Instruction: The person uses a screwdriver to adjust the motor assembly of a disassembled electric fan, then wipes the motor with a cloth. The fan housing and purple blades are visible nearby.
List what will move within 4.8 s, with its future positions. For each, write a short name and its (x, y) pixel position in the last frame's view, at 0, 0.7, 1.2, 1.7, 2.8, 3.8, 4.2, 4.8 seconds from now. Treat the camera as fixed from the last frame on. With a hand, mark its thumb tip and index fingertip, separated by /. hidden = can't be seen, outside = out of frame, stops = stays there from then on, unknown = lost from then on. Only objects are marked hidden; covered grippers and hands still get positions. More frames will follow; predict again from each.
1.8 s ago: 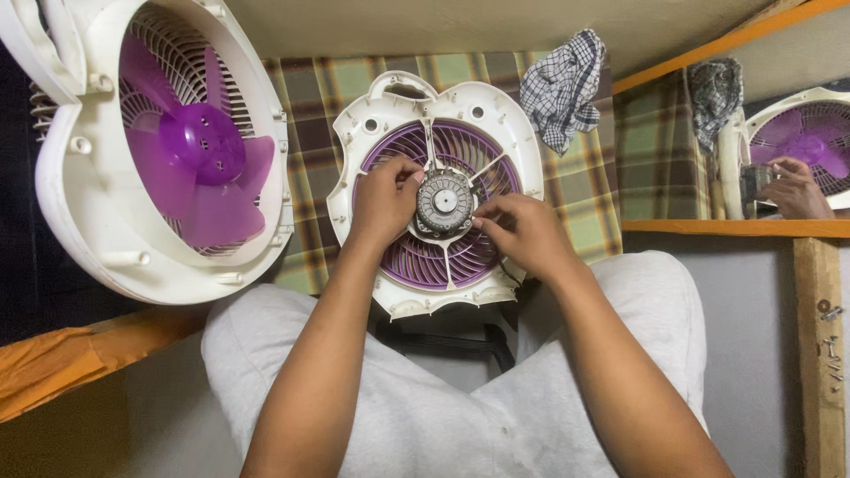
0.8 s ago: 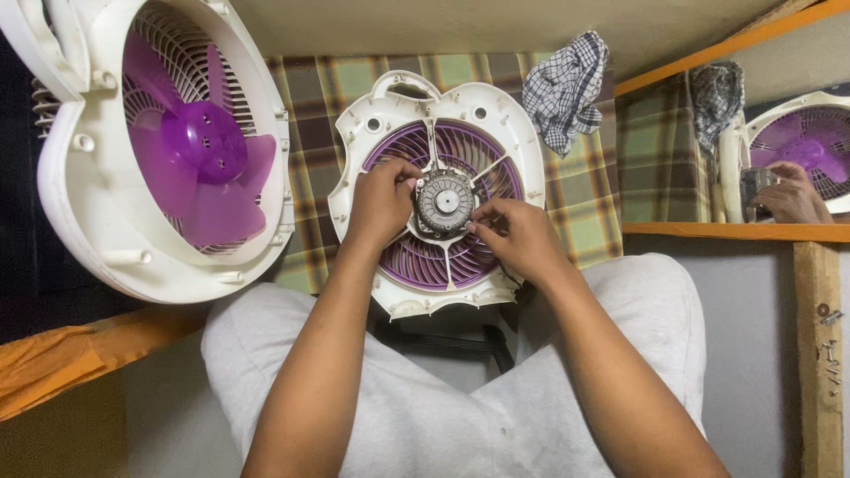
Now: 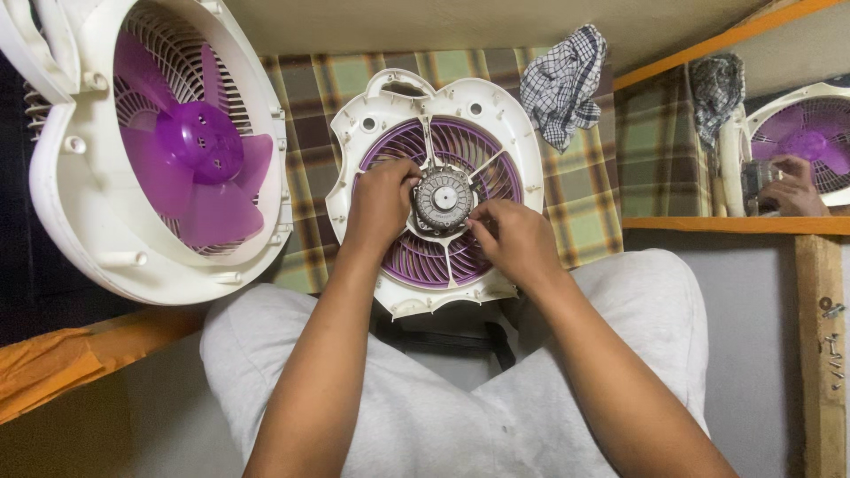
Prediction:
long metal bolt: hidden hidden hidden hidden (521, 206) (522, 199) (524, 194) (529, 189)
left hand: (415, 178)/(417, 172) (418, 178)/(417, 173) (416, 184)/(433, 171) (416, 166)/(428, 156) (431, 233)/(431, 224) (412, 176)/(405, 178) (462, 231)/(429, 155) (458, 213)/(436, 194)
right hand: (471, 224)/(476, 218) (470, 227)/(482, 220) (468, 229)/(475, 224) (471, 227)/(475, 212) (503, 211)/(507, 199) (505, 201)/(507, 194) (508, 195)/(512, 186) (512, 190)/(517, 183)

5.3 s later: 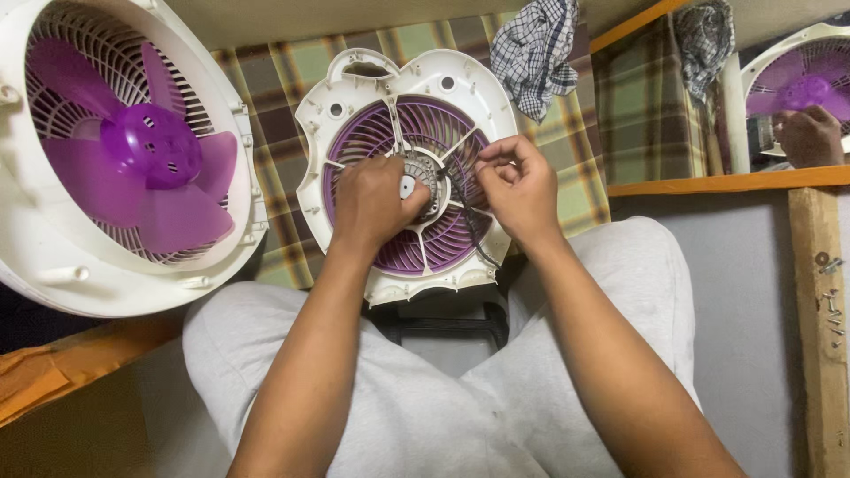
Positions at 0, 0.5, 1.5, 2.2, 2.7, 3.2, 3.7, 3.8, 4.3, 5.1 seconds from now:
long metal bolt: (502, 162) (506, 162) (486, 158) (463, 187) (465, 190) (457, 189) (455, 190) (454, 190) hidden hidden
left hand: (420, 183)/(399, 177) (413, 164)/(391, 178) (362, 150)/(370, 155) (375, 166)/(387, 176) (388, 169)/(405, 169) (384, 167)/(398, 174) (379, 161)/(389, 189) (378, 161)/(386, 191) (387, 159)/(387, 189) (435, 192)/(407, 197)
right hand: (480, 165)/(485, 156) (485, 164)/(489, 154) (500, 158)/(490, 148) (486, 178)/(481, 166) (482, 182)/(478, 173) (475, 188)/(476, 179) (464, 188)/(463, 178) (463, 191)/(462, 183) (460, 195)/(461, 183) (448, 182)/(435, 205)

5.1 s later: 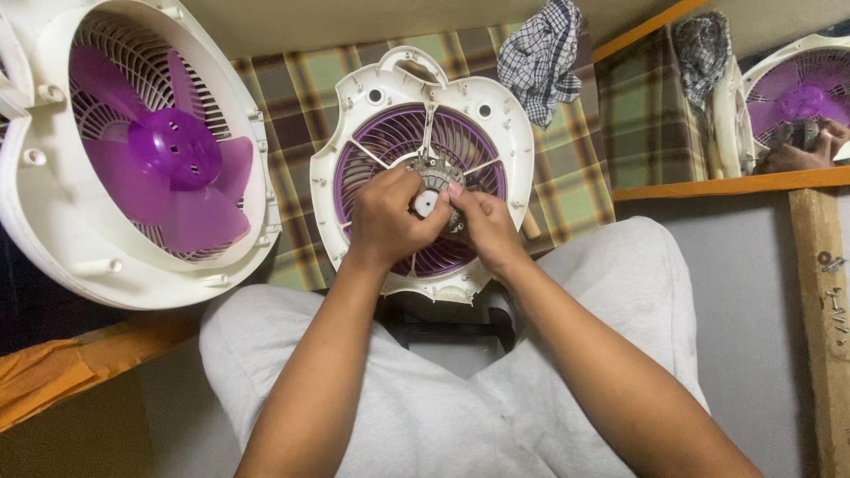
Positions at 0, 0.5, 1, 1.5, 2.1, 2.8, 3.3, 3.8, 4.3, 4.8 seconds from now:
grey metal fan motor: (433, 195) (432, 197) (444, 195) (456, 193) (455, 196) (448, 198) (444, 198) (446, 199) (447, 202) (454, 202)
left hand: (445, 194)/(418, 199) (396, 166)/(397, 161) (349, 136)/(358, 119) (385, 149)/(387, 145) (388, 153)/(373, 136) (411, 168)/(400, 143) (402, 164)/(387, 148) (411, 172)/(399, 153) (372, 157)/(367, 156) (400, 171)/(396, 163)
right hand: (457, 186)/(443, 208) (460, 190)/(439, 209) (478, 182)/(446, 183) (504, 176)/(454, 172) (499, 176)/(454, 177) (480, 185)/(448, 192) (478, 186)/(449, 191) (478, 186)/(447, 192) (482, 185)/(447, 188) (498, 185)/(454, 184)

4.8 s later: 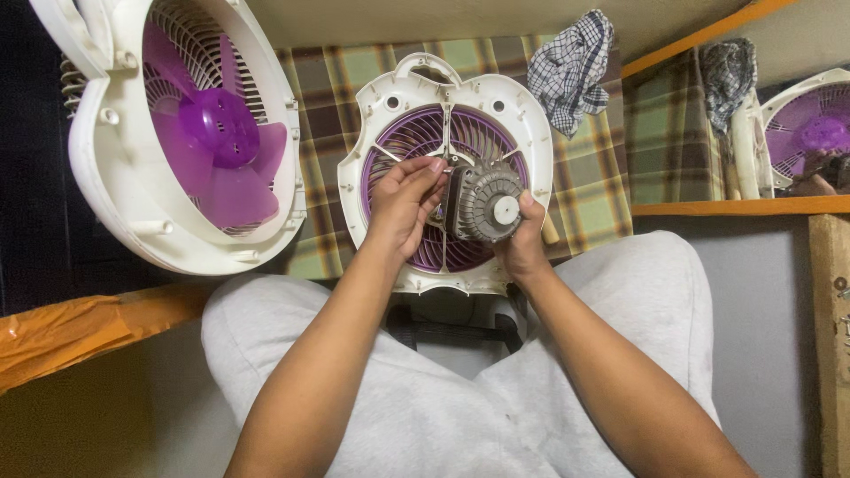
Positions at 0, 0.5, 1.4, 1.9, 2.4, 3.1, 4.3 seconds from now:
grey metal fan motor: (483, 203) (472, 208) (449, 195) (457, 184) stops
left hand: (434, 169)/(430, 161) (435, 168)/(436, 164) (428, 168)/(437, 166) (445, 157)/(436, 150) (441, 161)/(430, 157) (436, 169)/(426, 165) (450, 226)/(449, 153)
right hand: (529, 188)/(484, 185) (509, 197)/(476, 205) (478, 180)/(460, 200) (478, 181)/(464, 186) (468, 194)/(467, 189) (463, 201)/(479, 188) (487, 203)/(482, 194)

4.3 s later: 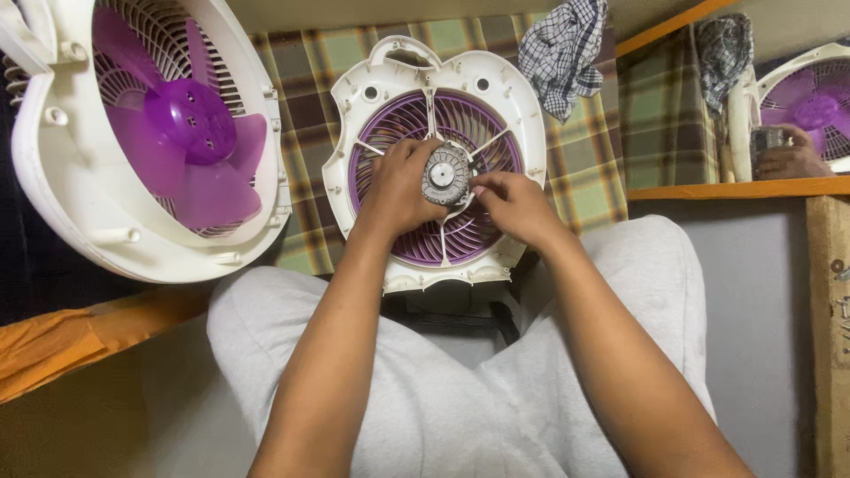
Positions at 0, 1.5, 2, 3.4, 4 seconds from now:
grey metal fan motor: (444, 177) (423, 136) (434, 145) (416, 135) (392, 126)
left hand: (442, 218)/(438, 141) (432, 139)/(417, 114) (413, 129)/(434, 132) (366, 108)/(431, 115) (363, 109)/(388, 113)
right hand: (480, 192)/(475, 183) (458, 190)/(462, 170) (456, 182)/(458, 182) (473, 166)/(463, 168) (440, 174)/(446, 171)

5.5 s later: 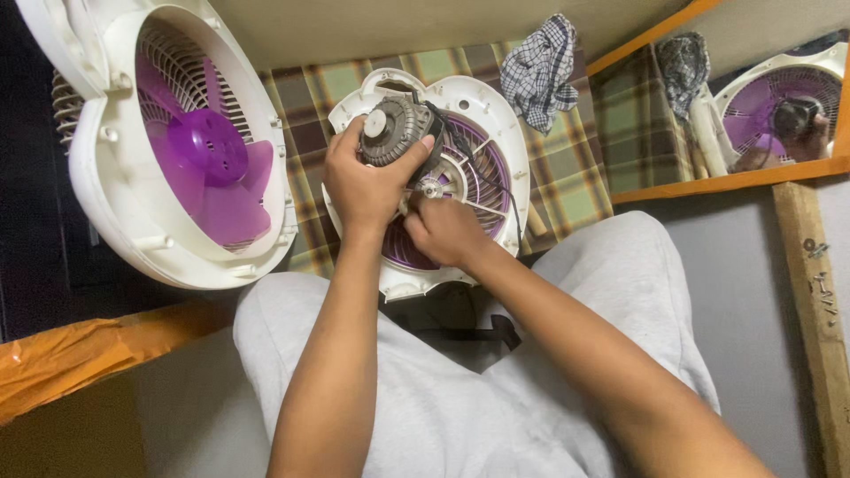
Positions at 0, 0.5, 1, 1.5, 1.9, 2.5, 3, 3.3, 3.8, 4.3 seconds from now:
grey metal fan motor: (398, 134) (415, 186) (398, 199) (443, 191) (431, 195) stops
left hand: (426, 140)/(370, 117) (447, 213)/(391, 152) (425, 229)/(379, 164) (443, 229)/(436, 158) (427, 230)/(426, 164) (432, 230)/(423, 154) (432, 231)/(416, 158) (428, 236)/(404, 154) (425, 236)/(401, 169) (425, 236)/(400, 169)
right hand: (410, 214)/(414, 210) (487, 230)/(480, 236) (489, 237)/(491, 238) (486, 226)/(491, 227) (482, 231)/(488, 231) (483, 231)/(491, 230) (476, 216)/(482, 214) (470, 203)/(472, 196) (466, 206)/(464, 197) (470, 209)/(452, 190)

